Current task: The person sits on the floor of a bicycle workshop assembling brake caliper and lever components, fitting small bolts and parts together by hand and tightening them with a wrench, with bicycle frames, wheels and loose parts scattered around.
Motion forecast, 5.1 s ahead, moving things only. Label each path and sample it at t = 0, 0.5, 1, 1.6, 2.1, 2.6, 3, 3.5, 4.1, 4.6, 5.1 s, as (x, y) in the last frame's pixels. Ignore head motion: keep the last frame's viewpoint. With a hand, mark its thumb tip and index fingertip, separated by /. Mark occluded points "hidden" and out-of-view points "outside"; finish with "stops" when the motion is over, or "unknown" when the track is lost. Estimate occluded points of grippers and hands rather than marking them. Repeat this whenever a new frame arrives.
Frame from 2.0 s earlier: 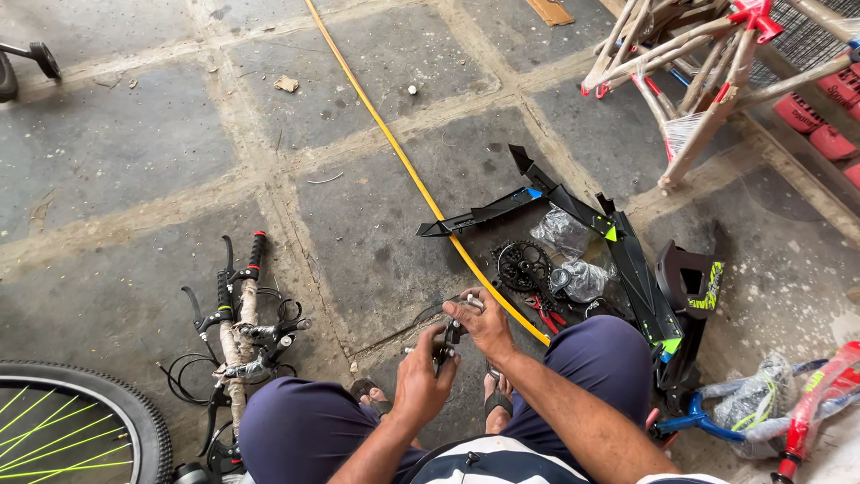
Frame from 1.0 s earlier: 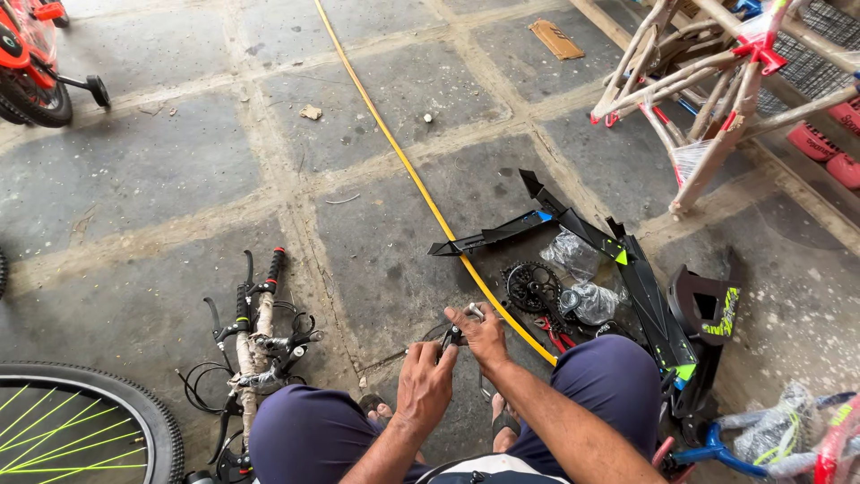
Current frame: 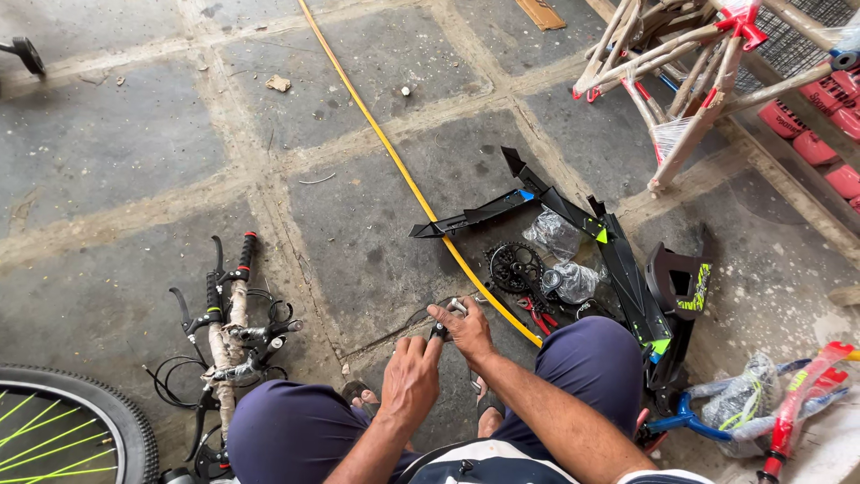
black brake caliper: (438, 335) (442, 336) (437, 348) (425, 352) (408, 340) (412, 344) (362, 330) (373, 354) (422, 355) stops
silver L-shaped socket wrench: (466, 328) (471, 330) (471, 331) (455, 345) (468, 344) (487, 296) (480, 355) (497, 371) (466, 370) (491, 376) (473, 378)
left hand: (430, 368)/(435, 346) (432, 370)/(439, 343) (443, 369)/(434, 343) (445, 357)/(433, 336) (427, 341)/(408, 325) (431, 346)/(420, 330) (371, 321)/(370, 309) (401, 353)/(398, 340) (440, 369)/(426, 357) (441, 370)/(424, 359) (438, 374)/(424, 343)
right hand: (425, 301)/(442, 303) (427, 305)/(444, 304) (427, 308)/(443, 309) (416, 330)/(421, 318) (448, 335)/(447, 343) (481, 270)/(476, 283) (468, 313)/(460, 327) (494, 324)/(483, 336) (447, 363)/(450, 377) (451, 369)/(456, 373) (450, 373)/(455, 385)

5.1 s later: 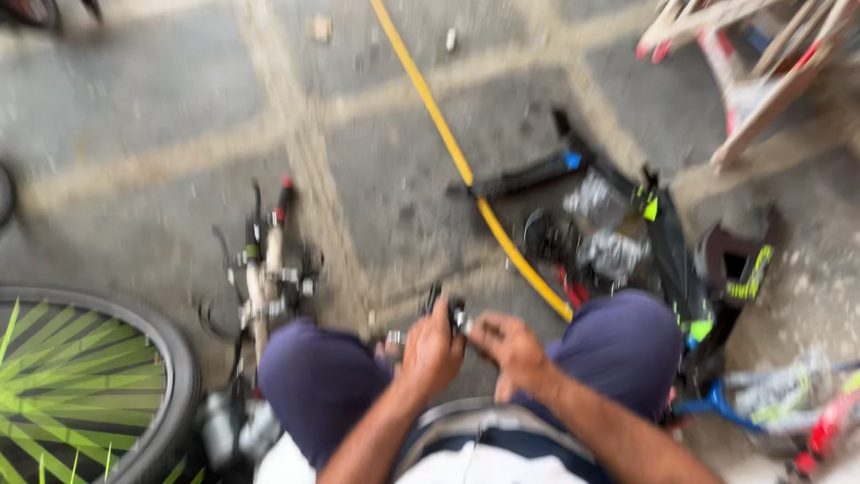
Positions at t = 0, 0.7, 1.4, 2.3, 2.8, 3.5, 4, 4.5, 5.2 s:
black brake caliper: (450, 312) (473, 347) (443, 331) (461, 344) (446, 352) (441, 328) (436, 338) (446, 328) (469, 349)
silver L-shaped socket wrench: (494, 337) (551, 331) (544, 361) (517, 326) (503, 331) (505, 337) (516, 322) (495, 349) (519, 339)
left hand: (460, 331)/(449, 299) (490, 377)/(482, 344) (462, 344)/(455, 324) (495, 371)/(472, 308) (482, 373)/(472, 324) (461, 336)/(447, 303) (464, 356)/(457, 326) (468, 345)/(451, 309) (478, 369)/(472, 331)
right hand: (472, 330)/(476, 343) (501, 372)/(515, 363) (536, 388)/(492, 369) (481, 348)/(459, 322) (465, 356)/(458, 339) (463, 331)/(472, 329) (480, 355)/(483, 346) (480, 344)/(481, 344) (484, 351)/(464, 329)

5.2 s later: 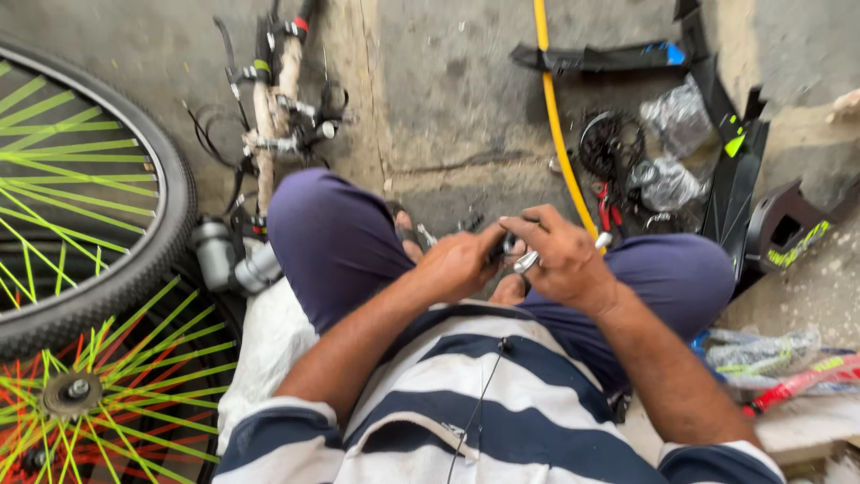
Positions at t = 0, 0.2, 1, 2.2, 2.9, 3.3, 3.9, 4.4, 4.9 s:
black brake caliper: (494, 243) (492, 236) (488, 229) (485, 226) (476, 222) (478, 217) (456, 181) stops
silver L-shaped socket wrench: (564, 251) (567, 241) (564, 222) (563, 211) (547, 225) (551, 209) (557, 215) (572, 139) (539, 189)
left hand: (497, 266)/(503, 226) (500, 263)/(502, 217) (492, 270)/(493, 189) (516, 256)/(475, 227) (471, 185)/(486, 182) (473, 169)/(490, 170) (451, 155)/(462, 148) (472, 176)/(478, 164) (472, 174)/(474, 166)
right hand: (520, 252)/(507, 224) (526, 252)/(507, 218) (521, 248)/(512, 231) (510, 241)/(507, 206) (511, 225)/(493, 191) (494, 199)/(494, 176) (502, 209)/(530, 180) (497, 199)/(507, 195) (485, 192)/(496, 188)

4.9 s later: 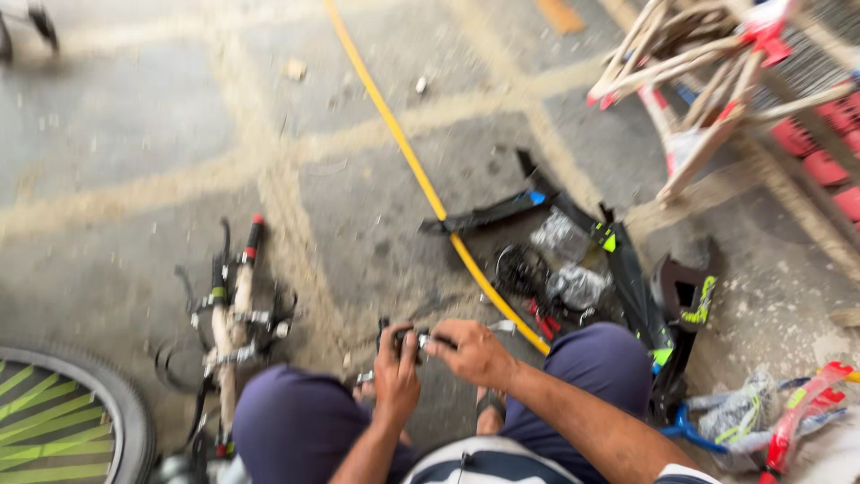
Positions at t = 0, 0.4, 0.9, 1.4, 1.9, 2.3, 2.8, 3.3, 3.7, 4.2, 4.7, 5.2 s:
black brake caliper: (404, 346) (400, 347) (410, 345) (410, 346) (423, 360) (426, 348) (428, 349) (420, 355) (416, 355) (421, 356) (426, 358) (430, 360)
silver L-shaped socket wrench: (468, 332) (474, 303) (481, 303) (487, 327) (475, 351) (481, 339) (499, 362) (493, 376) (477, 418) (459, 376) (467, 384) (466, 373)
left hand: (412, 337)/(412, 329) (421, 340)/(417, 329) (427, 340)/(426, 329) (425, 340)/(426, 333) (382, 328)/(406, 322) (371, 330)/(367, 319) (410, 328)/(438, 330) (403, 329)/(429, 338) (398, 327)/(421, 338) (418, 330)/(428, 342) stops
right hand: (425, 349)/(434, 343) (432, 352)/(445, 345) (443, 351)/(451, 346) (432, 358)/(444, 353) (444, 340)/(433, 335) (439, 340)/(447, 337) (443, 368)/(457, 349) (446, 357)/(456, 354) (457, 395)/(457, 401) (426, 367)/(438, 371) (439, 353)/(442, 362) (434, 361)/(445, 366)

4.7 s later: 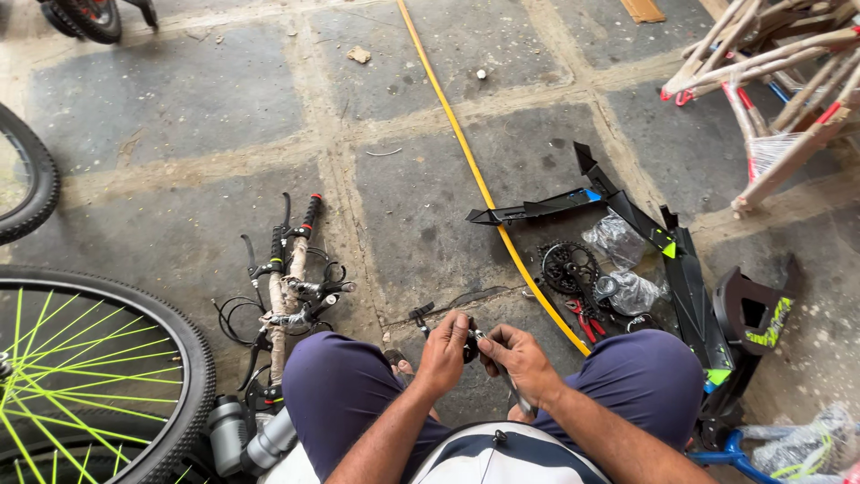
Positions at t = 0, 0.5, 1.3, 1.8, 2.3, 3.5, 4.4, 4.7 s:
black brake caliper: (466, 343) (469, 345) (478, 366) (477, 366) (475, 366) (487, 379) (471, 353) (470, 360)
silver L-shaped socket wrench: (505, 372) (504, 362) (542, 356) (521, 361) (521, 360) (528, 344) (552, 289) (518, 350)
left hand: (463, 316)/(470, 330) (465, 319)/(474, 332) (482, 330)/(490, 355) (458, 321)/(498, 337) (456, 316)/(497, 328) (473, 323)/(496, 341) (454, 313)/(469, 322) (460, 322)/(472, 331)
right hand: (479, 339)/(481, 348) (474, 346)/(484, 352) (497, 372)/(503, 361) (490, 362)/(485, 355) (493, 360)/(480, 346) (494, 355)/(482, 331) (512, 287)/(521, 277) (481, 352)/(473, 325)

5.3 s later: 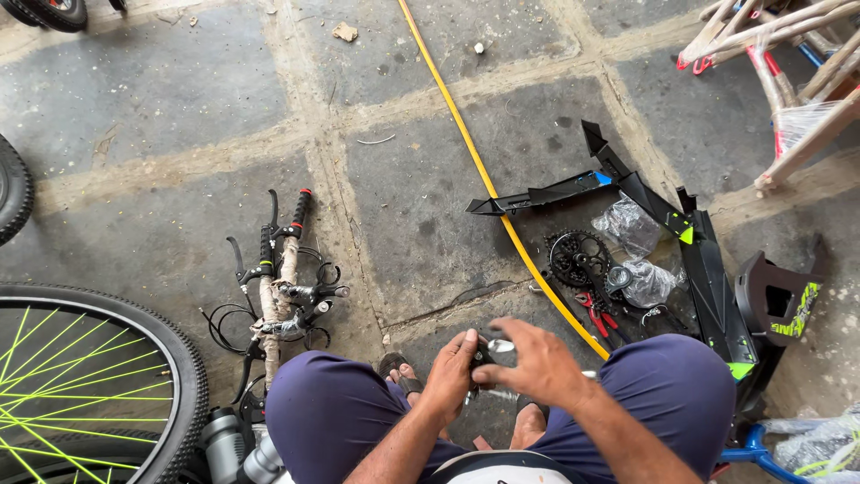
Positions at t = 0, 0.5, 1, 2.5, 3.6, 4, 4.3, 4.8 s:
black brake caliper: (480, 363) (476, 361) (477, 368) (466, 358) (474, 371) (464, 352) (455, 353) (453, 353)
silver L-shaped socket wrench: (542, 360) (528, 375) (552, 347) (555, 350) (538, 351) (557, 355) (548, 343) (502, 377)
left hand: (470, 329)/(489, 339) (468, 329)/(481, 335) (481, 329)/(489, 338) (491, 351)/(495, 345) (464, 332)/(491, 325) (462, 327)/(475, 326) (467, 333)/(479, 327) (473, 339)/(479, 338)
right hand: (479, 373)/(495, 330) (480, 358)/(497, 359) (493, 379)/(511, 369) (491, 376)/(505, 366) (491, 366)/(477, 345) (497, 355)/(519, 333) (488, 371)/(504, 363) (482, 364)/(487, 365)

